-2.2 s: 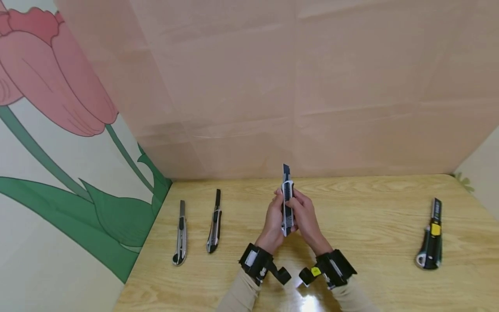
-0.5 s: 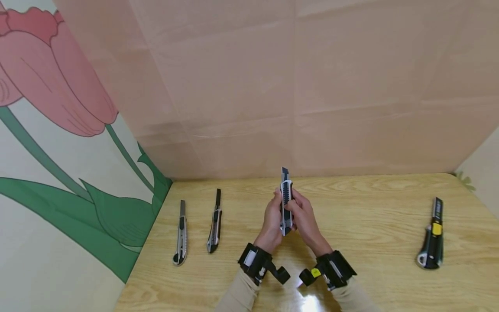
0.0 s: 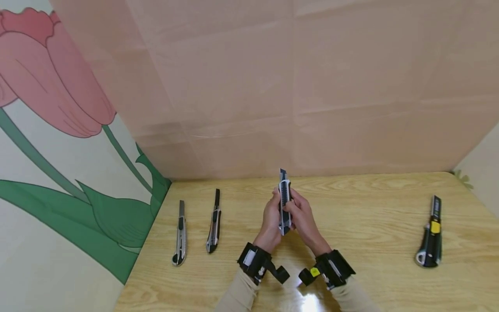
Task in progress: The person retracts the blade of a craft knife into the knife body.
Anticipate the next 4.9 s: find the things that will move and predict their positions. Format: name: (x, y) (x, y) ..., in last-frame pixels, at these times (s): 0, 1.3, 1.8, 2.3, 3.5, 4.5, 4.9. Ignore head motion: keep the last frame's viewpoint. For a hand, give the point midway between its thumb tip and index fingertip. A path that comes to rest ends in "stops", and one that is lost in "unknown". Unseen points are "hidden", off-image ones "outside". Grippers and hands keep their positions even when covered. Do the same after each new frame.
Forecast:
silver and black craft knife: (285, 205) (284, 205) (283, 205) (282, 205) (283, 209) (288, 215) (292, 216)
left hand: (294, 189) (294, 191) (294, 192) (293, 192) (294, 192) (300, 202) (294, 206)

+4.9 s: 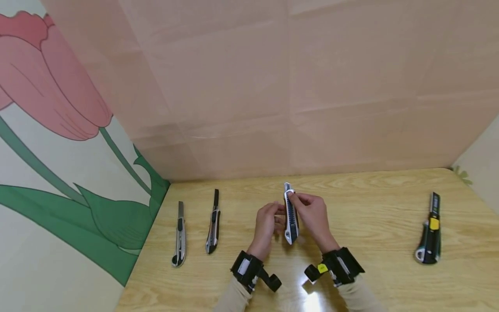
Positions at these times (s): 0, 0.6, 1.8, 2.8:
left hand: (293, 205) (280, 200) (283, 202) (289, 204)
right hand: (302, 195) (305, 199) (305, 203) (334, 196)

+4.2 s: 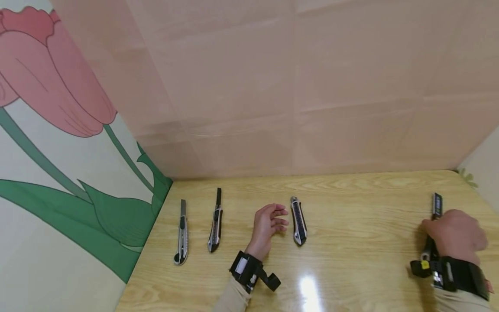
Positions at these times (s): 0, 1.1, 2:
black and yellow craft knife: (431, 237) (361, 218) hidden
left hand: (293, 206) (327, 218) unknown
right hand: (447, 228) (370, 197) unknown

